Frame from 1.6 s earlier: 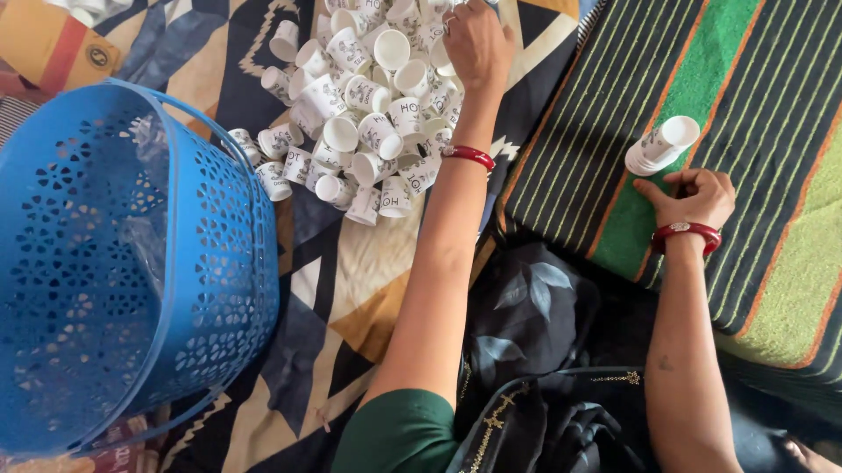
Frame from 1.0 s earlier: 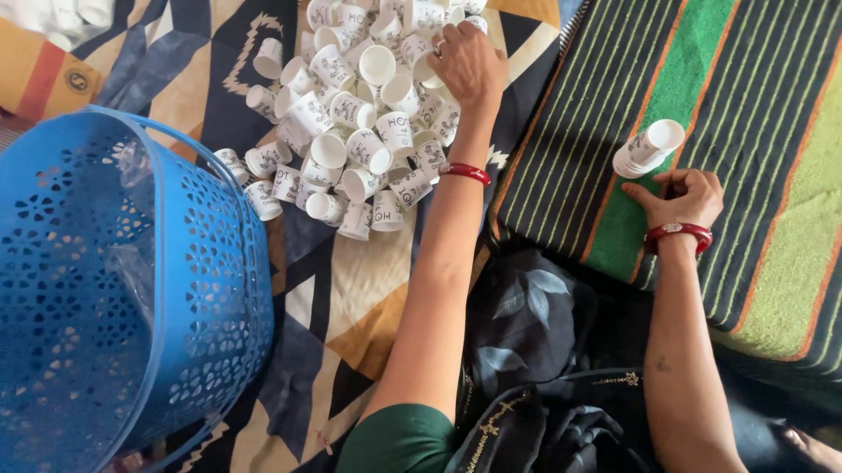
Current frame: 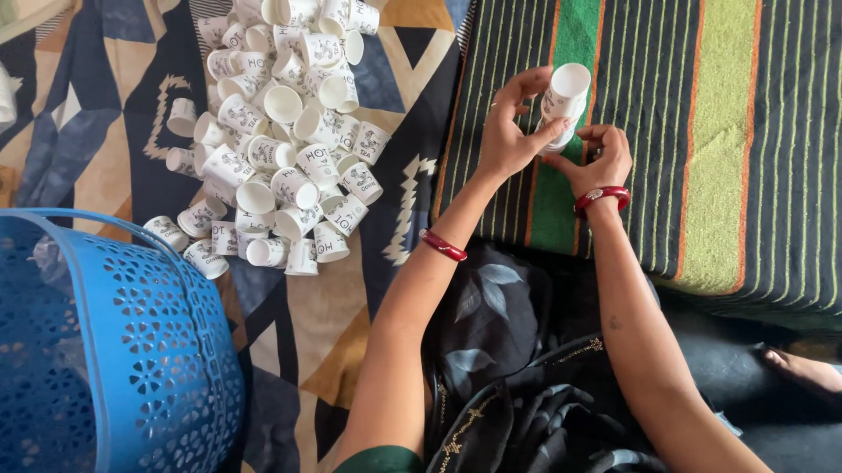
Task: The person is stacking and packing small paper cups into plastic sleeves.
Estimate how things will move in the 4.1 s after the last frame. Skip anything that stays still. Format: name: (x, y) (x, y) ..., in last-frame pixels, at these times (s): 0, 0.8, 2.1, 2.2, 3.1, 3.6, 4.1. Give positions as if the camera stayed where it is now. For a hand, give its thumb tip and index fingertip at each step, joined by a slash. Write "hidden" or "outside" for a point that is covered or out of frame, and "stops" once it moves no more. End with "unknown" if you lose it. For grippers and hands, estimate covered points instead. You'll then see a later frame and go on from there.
white printed paper cup: (566, 91) (559, 121) (559, 115) (559, 115) hidden hidden hidden
white printed paper cup: (368, 142) (368, 142) (379, 125) (400, 110) (561, 88) (560, 105) (559, 106)
left hand: (566, 122)/(546, 75) (561, 145)/(545, 94) (372, 134)/(363, 120) (397, 126)/(380, 100) (572, 106)/(564, 55) (567, 124)/(561, 67) (568, 123)/(562, 74)

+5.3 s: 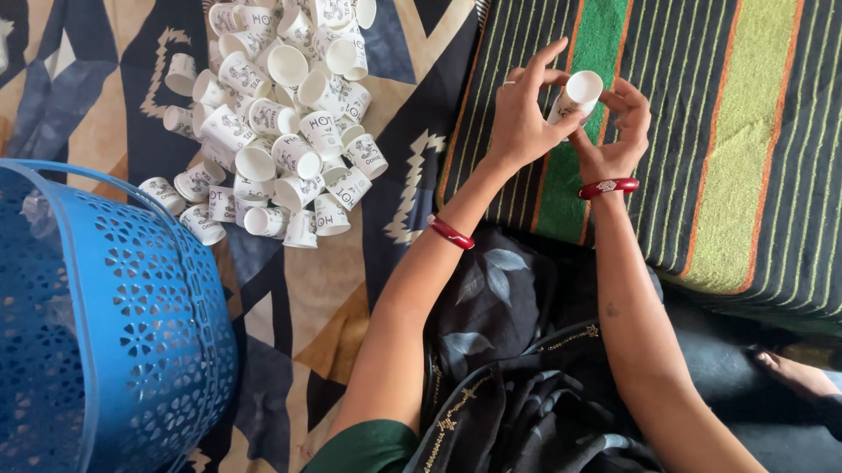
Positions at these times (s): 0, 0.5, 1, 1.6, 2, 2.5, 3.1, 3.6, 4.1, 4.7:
white printed paper cup: hidden hidden hidden (352, 16) (351, 12) (514, 32) (592, 63) (596, 76) (590, 86) (583, 91)
left hand: (584, 111)/(565, 40) (579, 104)/(556, 36) (379, 30)/(348, 14) (340, 38)/(323, 28) (364, 41)/(332, 17) (518, 56)/(486, 7) (593, 92)/(575, 45) (599, 104)/(583, 57) (591, 112)/(577, 68) (584, 114)/(570, 75)
right hand: (569, 116)/(620, 83) (566, 118)/(623, 79) (563, 130)/(632, 85) (562, 138)/(631, 90) (558, 132)/(633, 89) (556, 128)/(637, 85) (557, 127)/(636, 84) (561, 122)/(635, 82) stops

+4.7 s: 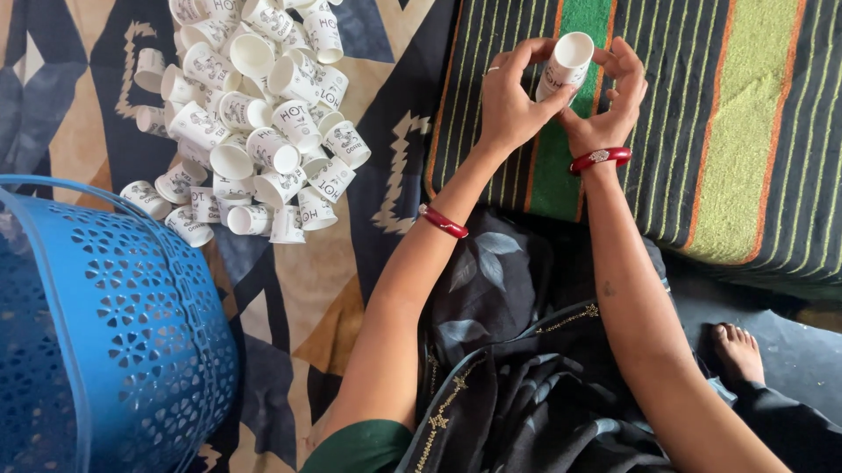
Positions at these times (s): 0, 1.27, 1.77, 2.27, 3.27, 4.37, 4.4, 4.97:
white printed paper cup: (570, 60) (597, 59) (597, 59) (597, 59) hidden hidden hidden hidden
white printed paper cup: hidden hidden hidden hidden (556, 43) (556, 69) stops
right hand: (552, 95)/(619, 43) (567, 113)/(635, 55) (568, 113)/(637, 52) (564, 112)/(640, 53) (528, 114)/(602, 61) (533, 124)/(588, 59) (532, 124)/(587, 60) (523, 131)/(580, 66)

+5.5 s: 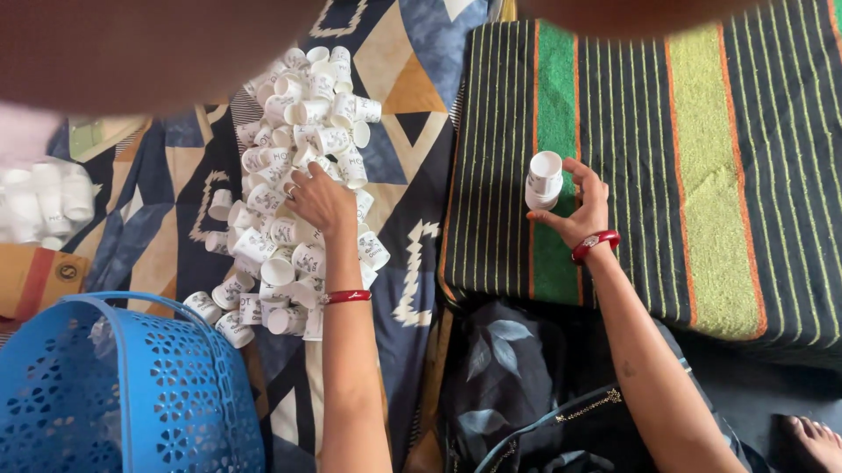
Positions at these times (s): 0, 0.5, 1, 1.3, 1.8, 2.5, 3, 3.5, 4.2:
white printed paper cup: hidden hidden (324, 158) (411, 147) (505, 135) (532, 147) (544, 158) (538, 165) (539, 170)
left hand: (337, 188)/(314, 174) (335, 171)/(316, 160) (341, 166)/(317, 151) (420, 154)/(402, 143) (515, 157)/(487, 122) (539, 164)/(522, 132) (546, 173)/(532, 140) (543, 182)/(530, 150) (543, 187)/(526, 152)

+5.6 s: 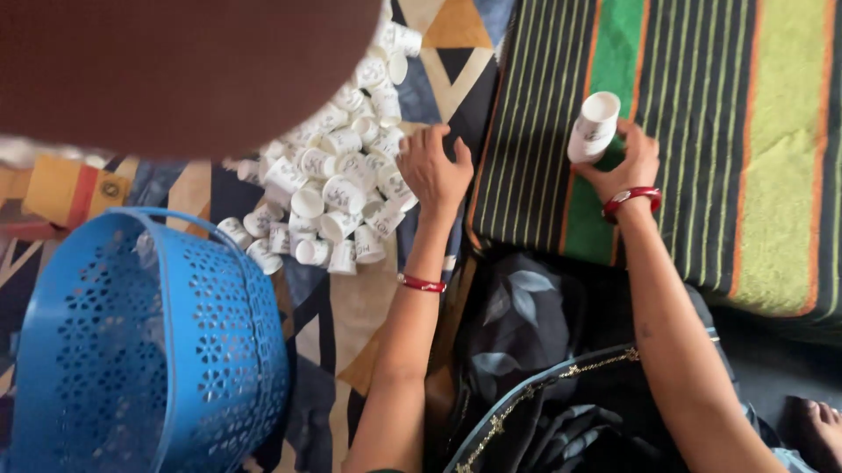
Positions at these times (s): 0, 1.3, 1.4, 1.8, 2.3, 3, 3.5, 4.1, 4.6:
white printed paper cup: (385, 104) (406, 103) (407, 103) (462, 90) (576, 62) (639, 83) (642, 86) (636, 106) (630, 103)
left hand: (458, 144)/(446, 134) (400, 112)/(395, 106) (401, 114)/(396, 106) (454, 109)/(444, 82) (569, 87)/(543, 56) (616, 110)/(598, 71) (618, 115)/(598, 67) (614, 131)/(596, 78) (604, 122)/(583, 70)
right hand: (575, 169)/(616, 128) (595, 155)/(642, 115) (593, 156)/(641, 115) (587, 157)/(633, 117) (577, 159)/(625, 117) (575, 163)/(619, 120) (577, 165)/(615, 126) (576, 161)/(615, 124) (583, 160)/(618, 130)

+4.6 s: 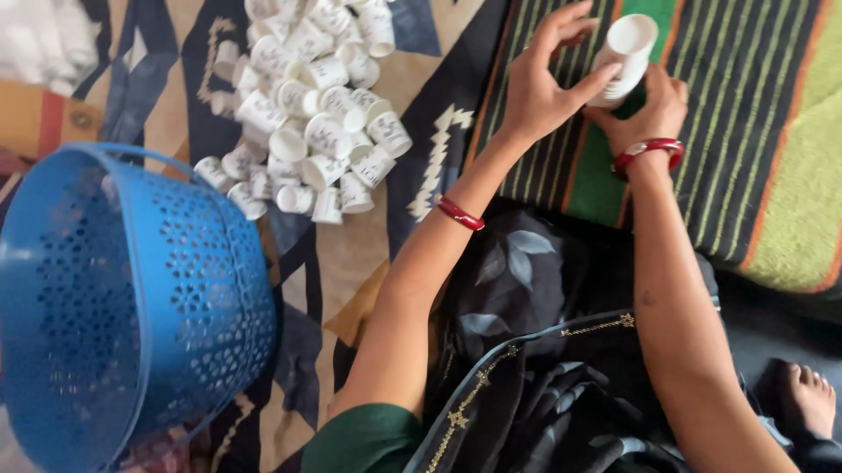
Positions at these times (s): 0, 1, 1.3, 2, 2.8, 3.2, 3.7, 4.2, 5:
white printed paper cup: (629, 42) (599, 55) (599, 55) (599, 55) hidden hidden hidden hidden hidden
white printed paper cup: (388, 131) (374, 83) (370, 73) (529, 13) (603, 22) (605, 36) (609, 30) (607, 39) (605, 52)
left hand: (606, 68)/(582, 5) (376, 122)/(375, 134) (372, 114)/(390, 116) (535, 41)/outside (607, 56)/(585, 0) (608, 70)/(592, 16) (598, 71)/(582, 18) (377, 109)/(374, 83) (305, 106)/(332, 103)
right hand: (588, 114)/(629, 77) (592, 117)/(643, 65) (592, 114)/(645, 63) (567, 113)/(614, 72) (569, 118)/(611, 75) (568, 113)/(610, 76) (574, 102)/(615, 66) (576, 115)/(622, 77) (565, 124)/(611, 86)

